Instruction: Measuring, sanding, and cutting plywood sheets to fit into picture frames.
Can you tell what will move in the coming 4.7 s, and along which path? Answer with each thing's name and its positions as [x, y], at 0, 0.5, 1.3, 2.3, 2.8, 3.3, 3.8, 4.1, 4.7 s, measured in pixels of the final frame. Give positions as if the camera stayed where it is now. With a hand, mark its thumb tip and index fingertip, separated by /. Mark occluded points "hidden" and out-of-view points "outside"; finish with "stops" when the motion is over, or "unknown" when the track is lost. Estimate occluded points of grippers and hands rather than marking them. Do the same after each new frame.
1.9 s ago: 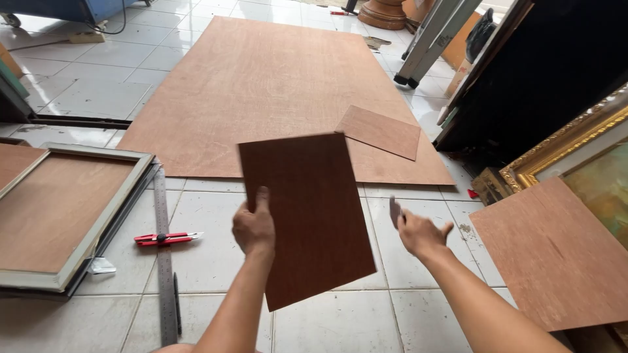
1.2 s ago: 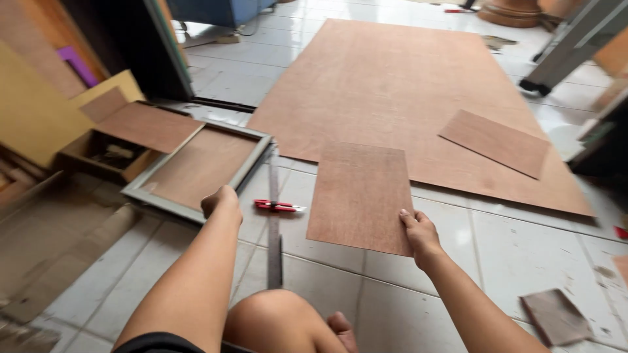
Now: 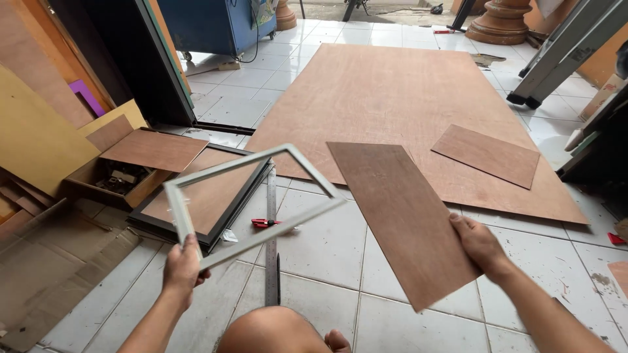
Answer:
plywood backing panel: [407, 218] [461, 241] [467, 236] [493, 241] [490, 240] [485, 242] stops
gray picture frame: [253, 204] [435, 275] [470, 240] [481, 244] [482, 243] [477, 245] stops
left hand: [190, 234]/[198, 251] [359, 201]/[354, 222] [400, 231]/[390, 234] [408, 232]/[400, 240] [419, 235]/[402, 243] [411, 229]/[377, 224] [408, 239]/[399, 238] [406, 238]/[398, 238] [400, 228]/[394, 241]
right hand: [452, 212]/[444, 232] [500, 196]/[512, 220] [588, 252]/[571, 273] [563, 282]/[551, 278] [561, 286]/[548, 278] [555, 281]/[550, 288] [560, 278]/[549, 282] [554, 283]/[556, 291] [557, 279]/[551, 286]

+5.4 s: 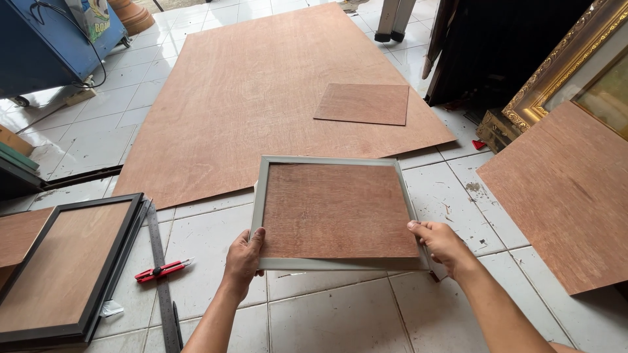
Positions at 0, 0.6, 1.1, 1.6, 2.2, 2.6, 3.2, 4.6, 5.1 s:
plywood backing panel: [338, 209] [403, 170] [374, 133] stops
plywood backing panel with dark streak: [561, 193] [561, 193] [561, 193] [588, 198] [547, 160] [389, 193] [380, 208] [365, 211] [360, 204]
gray picture frame: [337, 212] [254, 189] [239, 176] [357, 200] [326, 201] [361, 212] [373, 218] [366, 214] [361, 206]
left hand: [262, 228]/[262, 244] [216, 225]/[224, 240] [206, 225]/[218, 235] [290, 219]/[293, 236] [266, 224]/[272, 238] [281, 227]/[285, 244] [296, 230]/[296, 249] [292, 236]/[282, 235] [286, 232]/[286, 235]
right hand: [410, 223]/[408, 233] [455, 206]/[464, 199] [414, 220]/[411, 211] outside [619, 240]/[613, 234] [477, 208]/[469, 203] [461, 214]/[454, 208] [436, 212]/[430, 217] [432, 219]/[430, 206]

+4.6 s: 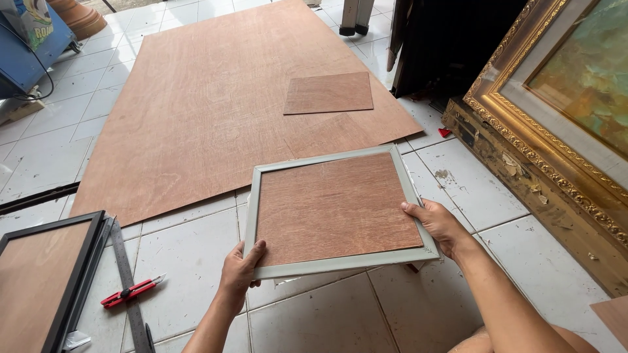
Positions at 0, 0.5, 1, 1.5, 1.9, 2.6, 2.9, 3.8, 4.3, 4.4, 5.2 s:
plywood backing panel with dark streak: [336, 208] [329, 202] [324, 201] [322, 204] [347, 232] [348, 234] [351, 233] [330, 200] [332, 198] [331, 196] [345, 222]
gray picture frame: [337, 211] [330, 204] [325, 203] [324, 207] [348, 235] [348, 237] [351, 237] [332, 204] [333, 202] [332, 200] [345, 227]
left hand: [264, 240]/[255, 240] [257, 238]/[258, 240] [252, 237]/[253, 242] [257, 238]/[241, 239] [267, 249]/[268, 252] [268, 245]/[269, 247] [270, 244]/[270, 248] [258, 232]/[259, 239] [257, 233]/[260, 237] [257, 232]/[260, 232] [262, 239]/[258, 250]
right hand: [403, 203]/[399, 208] [398, 211]/[397, 198] [395, 220]/[388, 200] [398, 207]/[407, 196] [415, 189]/[406, 198] [424, 183]/[416, 189] [423, 187]/[422, 190] [406, 190]/[388, 198] [407, 193]/[403, 192] [410, 196]/[417, 181] [433, 176]/[407, 182]

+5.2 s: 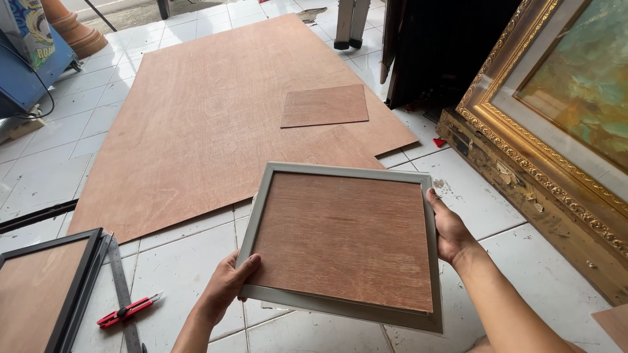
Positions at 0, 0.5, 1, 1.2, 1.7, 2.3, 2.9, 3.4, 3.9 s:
plywood backing panel with dark streak: [342, 236] [344, 230] [323, 215] [315, 227] [309, 231] [354, 166] [224, 193] [136, 232] [163, 242]
gray picture frame: [342, 241] [337, 231] [294, 205] [293, 211] [300, 213] [232, 186] [95, 277] [48, 303] [58, 298]
left hand: [259, 255]/[256, 267] [257, 248]/[259, 258] [236, 240]/[235, 253] [235, 246]/[232, 264] [238, 251]/[240, 263] [180, 241]/[189, 254] outside outside outside
right hand: [429, 188]/[404, 194] [415, 202]/[431, 189] [415, 188]/[361, 211] [381, 228]/[364, 233] [353, 251]/[352, 250] [421, 210]/[421, 210] [259, 246]/[263, 242] [178, 279]/[182, 273] [199, 275]/[203, 272]

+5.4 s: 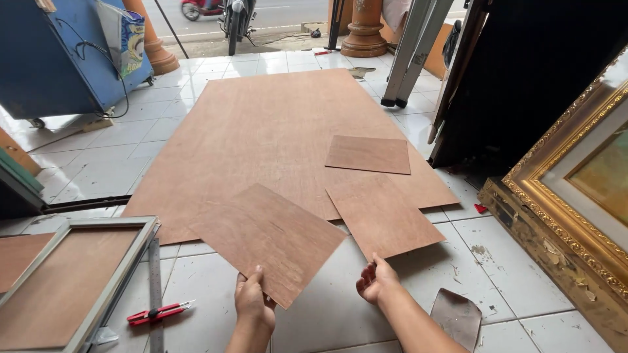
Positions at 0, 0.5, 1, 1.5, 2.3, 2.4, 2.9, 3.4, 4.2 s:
plywood backing panel: [383, 213] [354, 171] [365, 156] [358, 166] [335, 209] [331, 199] [371, 206] [357, 212] [357, 212]
plywood backing panel with dark streak: [268, 240] [272, 183] [299, 174] [303, 171] [302, 201] [311, 199] [331, 211] [325, 272] [367, 333]
small plywood offcut: [368, 154] [368, 154] [368, 154] [395, 167] [362, 238] [356, 243] [384, 244] hidden hidden
folded sandpaper: [456, 318] [456, 318] [456, 318] [456, 318] [456, 318] [456, 318] [456, 318] [456, 318] [494, 331]
left hand: [259, 268]/[256, 266] [270, 210]/[271, 205] [289, 196]/[282, 198] [292, 195]/[291, 194] [278, 210]/[281, 214] [287, 204]/[289, 210] [309, 210]/[308, 214] [267, 253]/[285, 265] [326, 284]/[316, 284]
right hand: [373, 253]/[373, 263] [391, 194]/[389, 198] [390, 156]/[393, 163] [373, 186]/[379, 178] [357, 208]/[367, 194] [362, 208]/[367, 200] [401, 231]/[399, 225] [378, 279]/[369, 276] [480, 316]/[481, 327]

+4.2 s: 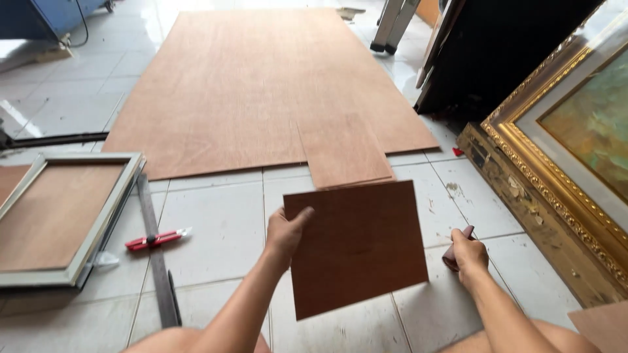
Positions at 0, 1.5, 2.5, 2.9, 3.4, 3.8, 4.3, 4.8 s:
plywood backing panel with dark streak: [355, 245] [320, 245] [281, 266] [281, 268] [281, 267] stops
folded sandpaper: [458, 248] [394, 238] [347, 223] [340, 211] [344, 218] [348, 226] [342, 206] [351, 226]
left hand: [321, 205]/[310, 208] [281, 211]/[266, 205] [334, 287]/[323, 236] stops
right hand: [448, 237]/[447, 246] [387, 249]/[384, 235] [328, 233]/[334, 221] [327, 222]/[333, 210] [330, 231]/[334, 217] [331, 234]/[334, 218] [325, 216]/[330, 203] [330, 233]/[335, 220]

